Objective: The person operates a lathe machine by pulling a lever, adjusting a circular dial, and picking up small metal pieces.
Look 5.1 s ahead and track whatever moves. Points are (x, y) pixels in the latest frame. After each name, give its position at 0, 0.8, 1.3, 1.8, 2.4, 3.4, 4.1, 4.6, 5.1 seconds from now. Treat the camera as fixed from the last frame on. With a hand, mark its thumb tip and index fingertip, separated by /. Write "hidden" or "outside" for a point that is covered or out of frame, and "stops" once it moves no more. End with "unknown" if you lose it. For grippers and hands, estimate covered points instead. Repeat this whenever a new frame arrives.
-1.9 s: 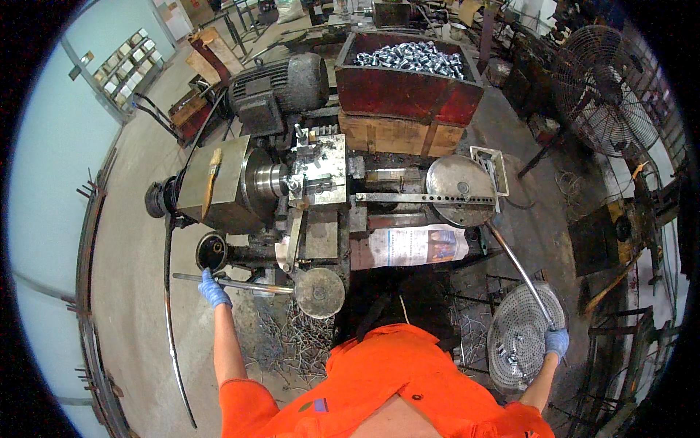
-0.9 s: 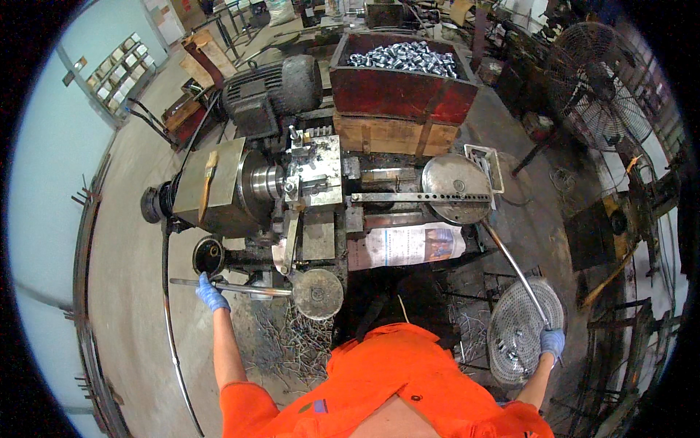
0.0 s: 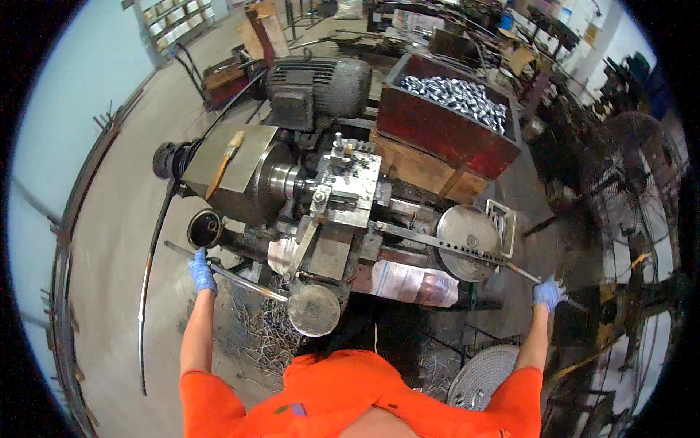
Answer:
steel feed lever on a large disc: (536, 280) (539, 253) stops
long black and chrome clamp lever: (147, 276) (147, 276) (147, 276) (169, 286) (163, 269) (175, 231) stops
wooden-handled brush: (225, 163) (225, 163) (225, 163) (225, 163) (225, 163) (297, 193) (230, 158) stops
small shiny metal piece: (304, 183) (304, 183) (304, 183) (307, 180) (310, 180) (449, 267) (510, 316) (485, 395) hidden
left hand: (202, 248)/(206, 253) (254, 279)/(247, 280) (206, 268)/(203, 266) (179, 300)/(168, 304) (177, 267)/(162, 254) (293, 205)/(292, 195) (222, 181)/(220, 169) (168, 196)/(170, 198) (167, 212)/(164, 205)
right hand: (540, 281)/(551, 278) (490, 309)/(497, 310) (408, 206)/(418, 200) (289, 197)/(310, 185) (297, 188)/(320, 179) (443, 269)/(449, 261) (507, 312)/(513, 316) (483, 394)/(488, 400) (470, 393)/(482, 388)

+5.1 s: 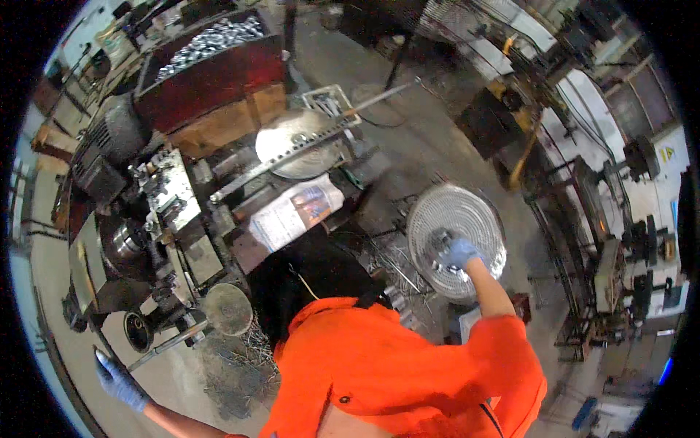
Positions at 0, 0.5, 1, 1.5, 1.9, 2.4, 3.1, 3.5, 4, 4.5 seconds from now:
long black and chrome clamp lever: (115, 356) (115, 356) (115, 356) (115, 356) (162, 412) (160, 413) (170, 424) (148, 425) (144, 420) (144, 420)
small shiny metal piece: hidden hidden (444, 242) (174, 221) (141, 230) stops
left hand: (100, 354)/(97, 351) (107, 374)/(106, 371) (117, 377)/(114, 372) (142, 406)/(138, 403) (184, 418)/(178, 419) (181, 413)/(171, 414) (192, 433)/(184, 432) (168, 437)/(162, 434) (197, 328)/(192, 333) (175, 354)/(173, 354)
right hand: (440, 250)/(447, 237) (440, 254)/(448, 247) (441, 243)/(448, 235) (193, 230)/(183, 213) (155, 245)/(157, 222) (136, 246)/(148, 222) (113, 236)/(134, 221) (118, 227)/(133, 211) (255, 120)/(267, 120) (373, 107)/(378, 94)

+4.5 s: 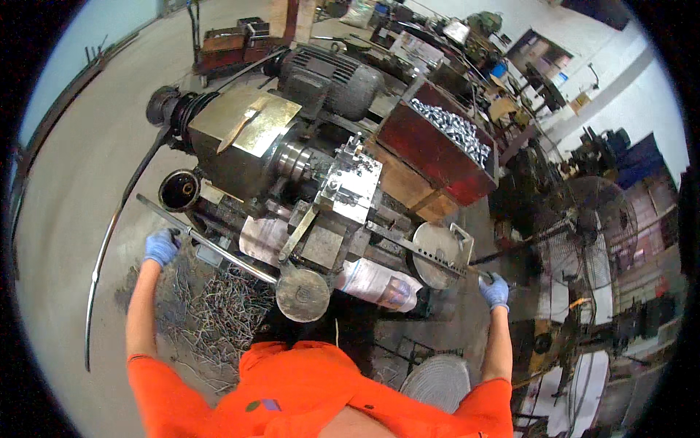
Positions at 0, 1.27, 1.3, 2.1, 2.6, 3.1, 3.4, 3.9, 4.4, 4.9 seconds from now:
steel feed lever on a large disc: (492, 279) (462, 339) (462, 339) (461, 338) (457, 338) (456, 342) (453, 343) stops
short steel lever with round hub: (208, 243) (207, 241) (206, 241) (205, 241) (198, 238) stops
left hand: (179, 238)/(175, 234) (197, 195)/(190, 193) (197, 194)/(189, 193) (196, 195)/(188, 193) (192, 193)/(187, 190) stops
right hand: (480, 280)/(489, 275) (471, 388)/(477, 395) (471, 388)/(477, 395) (469, 390)/(473, 396) (467, 392)/(470, 397) (463, 395)/(468, 400) (462, 396)/(467, 401) (460, 398)/(464, 403) (457, 400)/(462, 405) (455, 401)/(458, 407)

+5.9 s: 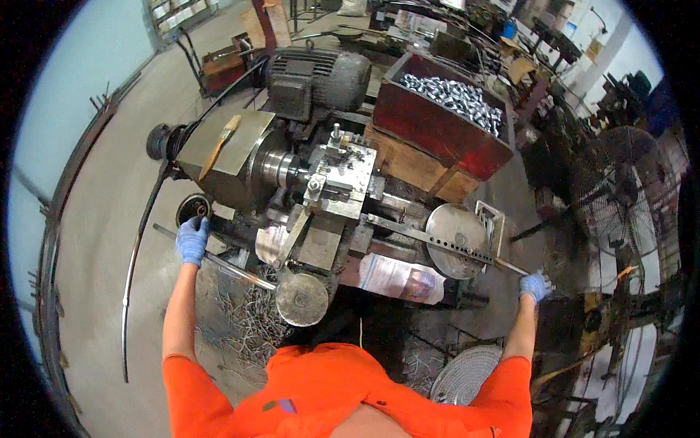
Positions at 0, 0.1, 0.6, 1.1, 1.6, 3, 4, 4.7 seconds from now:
steel feed lever on a large disc: (523, 274) (518, 261) (528, 259) stops
wooden-handled brush: (220, 146) (220, 146) (220, 146) (220, 146) (220, 146) (223, 151) (299, 199) (294, 179)
small shiny metal piece: (302, 174) (302, 174) (302, 174) (302, 174) (302, 174) (407, 152) (430, 292) (439, 300)
left hand: (205, 220)/(201, 221) (198, 220)/(198, 221) (228, 265)/(221, 264) (235, 270)/(228, 267) (128, 249)/(128, 248) (219, 174)/(207, 152) (292, 195)/(290, 189) (288, 188)/(285, 183)
right hand: (526, 274)/(539, 273) (518, 261)/(534, 258) (479, 313)/(489, 314) (485, 289)/(493, 291) (307, 179)/(323, 169) (395, 158)/(410, 141) (421, 289)/(428, 285) (432, 301)/(438, 298)

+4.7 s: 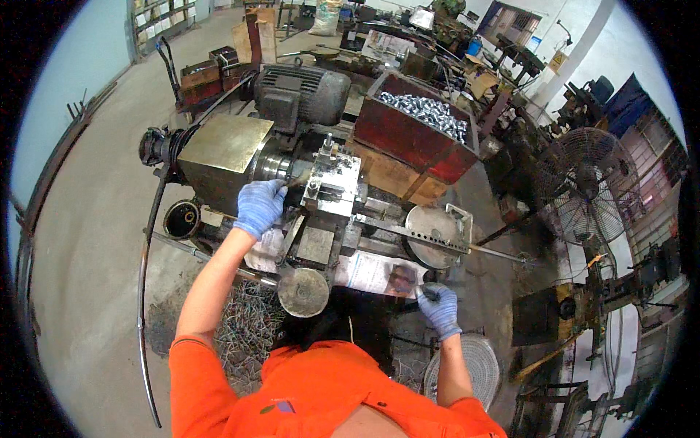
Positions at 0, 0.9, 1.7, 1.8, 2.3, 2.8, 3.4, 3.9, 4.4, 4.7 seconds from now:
long black and chrome clamp lever: (142, 283) (142, 283) (142, 283) (142, 283) (142, 283) (142, 283) (142, 283) (142, 283) (140, 278) (110, 251)
wooden-handled brush: (290, 184) hidden (229, 152) stops
small shiny metal piece: (423, 291) (478, 383) hidden hidden hidden hidden hidden hidden hidden hidden
small shiny metal piece: hidden hidden (441, 391) (443, 390) (391, 289) (334, 264) (303, 202) (298, 180) stops
left hand: (285, 191)/(281, 187) (179, 169)/(175, 158) (188, 198)/(184, 214) (189, 200)/(185, 217) (328, 263)/(324, 243) (330, 257)/(335, 243) (208, 214)/(218, 205) (117, 268)/(119, 261) (149, 323)/(141, 316) (100, 286)/(97, 276)
right hand: (416, 292)/(422, 291) (475, 376)/(475, 384) (441, 389)/(447, 397) (443, 387)/(449, 396) (379, 314)/(387, 301) (330, 298)/(331, 281) (296, 215)/(307, 204) (283, 196)/(301, 185) (278, 198)/(298, 187) (278, 197)/(300, 188)

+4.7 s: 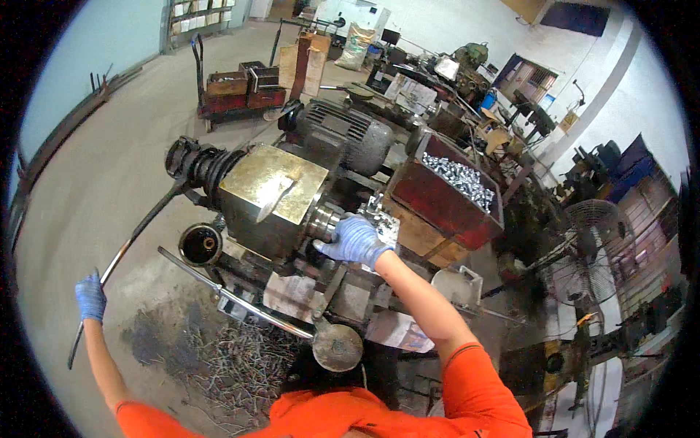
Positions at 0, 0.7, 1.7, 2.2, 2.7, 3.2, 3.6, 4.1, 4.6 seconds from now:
steel feed lever on a large disc: (501, 316) (501, 316) (483, 354) (473, 375) (472, 372) (472, 372) (470, 374) (467, 378) (463, 378)
long black and chrome clamp lever: (117, 257) (141, 296) stops
shiny lathe tool slide: (381, 229) (381, 229) (368, 239) (366, 241) (365, 241) (367, 240) (367, 238) (370, 240) (374, 241)
left hand: (95, 283)/(93, 272) (223, 303)/(218, 299) (218, 256)/(212, 253) (216, 250)/(208, 246) (215, 249)/(208, 244) (217, 249)/(210, 244) (217, 248)/(209, 244) (212, 243)/(208, 238) (210, 243)/(205, 238)
right hand: (317, 246)/(337, 239) (440, 289)/(448, 288) (485, 364)/(493, 366) (486, 418)/(492, 424) (484, 420)/(489, 425) (482, 424)/(487, 428) (481, 423)/(486, 429) (479, 427)/(483, 431) (475, 429)/(482, 433)

